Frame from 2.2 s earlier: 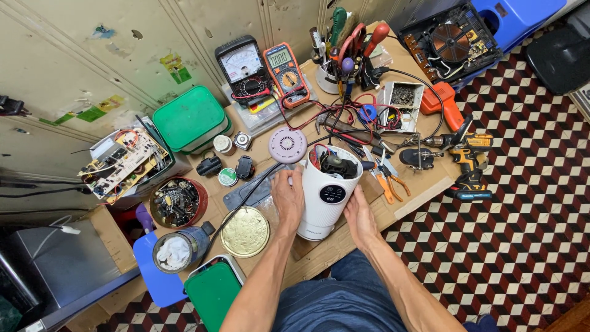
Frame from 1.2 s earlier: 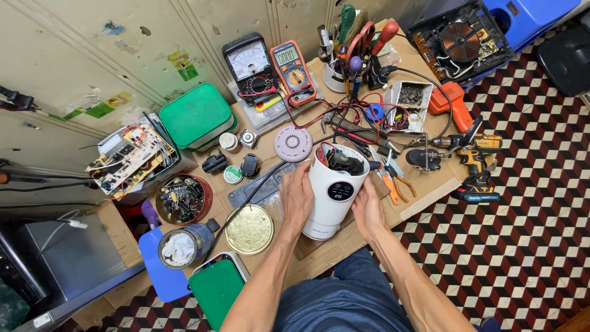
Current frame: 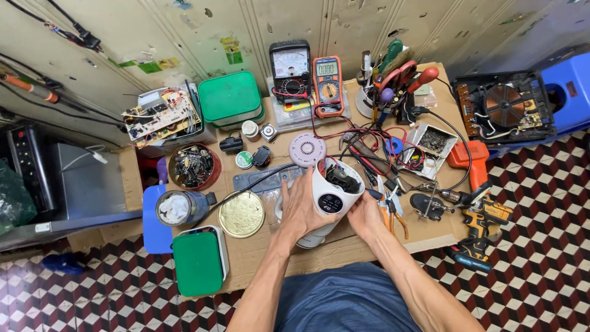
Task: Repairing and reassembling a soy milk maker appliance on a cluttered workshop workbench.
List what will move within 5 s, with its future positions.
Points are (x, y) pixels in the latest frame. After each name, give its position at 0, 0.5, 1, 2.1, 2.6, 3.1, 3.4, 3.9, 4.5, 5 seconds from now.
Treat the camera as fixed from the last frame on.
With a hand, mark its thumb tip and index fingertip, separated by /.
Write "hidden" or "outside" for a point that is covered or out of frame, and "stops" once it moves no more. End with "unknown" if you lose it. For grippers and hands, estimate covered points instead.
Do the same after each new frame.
left hand: (340, 220)/(307, 166) (339, 218)/(309, 165) (339, 216)/(308, 164) (339, 218)/(309, 164) (339, 218)/(309, 164) (339, 219)/(310, 163) (338, 211)/(311, 164) (313, 190)/(309, 167) stops

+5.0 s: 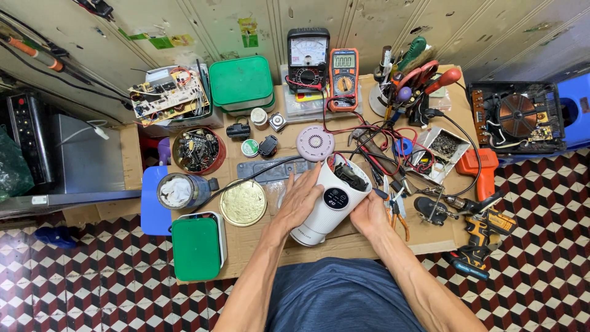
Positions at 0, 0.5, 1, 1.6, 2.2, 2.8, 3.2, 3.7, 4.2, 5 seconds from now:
left hand: (320, 188)/(318, 163) (319, 188)/(318, 163) (321, 188)/(317, 164) (337, 196)/(319, 163) (326, 185)/(318, 163) (324, 185)/(317, 164) (324, 186)/(317, 164) (329, 190)/(318, 164) (333, 195)/(318, 164) (337, 195)/(322, 161)

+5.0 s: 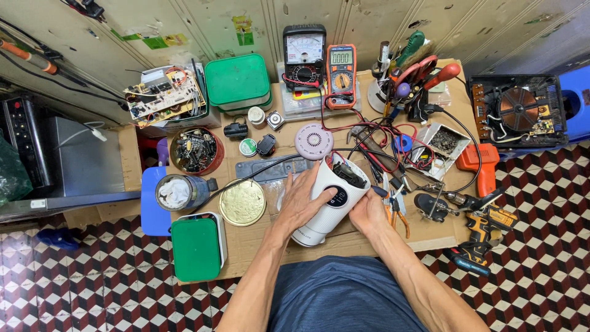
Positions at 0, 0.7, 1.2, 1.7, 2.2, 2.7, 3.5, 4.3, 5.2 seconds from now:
left hand: (335, 194)/(319, 160) (335, 194)/(319, 161) (335, 194)/(319, 160) (335, 193)/(318, 160) (326, 185)/(315, 161) (317, 179)/(315, 163) stops

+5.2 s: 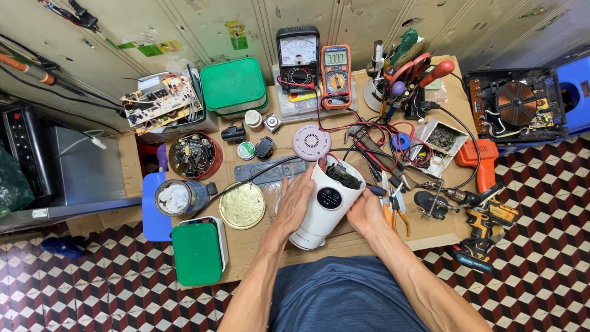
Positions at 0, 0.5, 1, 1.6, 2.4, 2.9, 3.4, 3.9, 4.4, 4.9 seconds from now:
left hand: (309, 182)/(310, 165) (309, 182)/(310, 163) (313, 187)/(310, 160) (347, 211)/(306, 159) (339, 204)/(306, 159) (340, 204)/(306, 159) (341, 204)/(306, 160) (340, 204)/(305, 160) (342, 204)/(305, 161) (323, 200)/(307, 162)

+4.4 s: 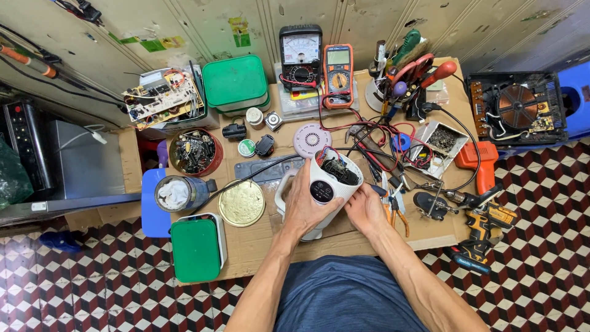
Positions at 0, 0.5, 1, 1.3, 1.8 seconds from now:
left hand: (342, 202)/(307, 158) (323, 198)/(309, 160) (321, 186)/(309, 159) stops

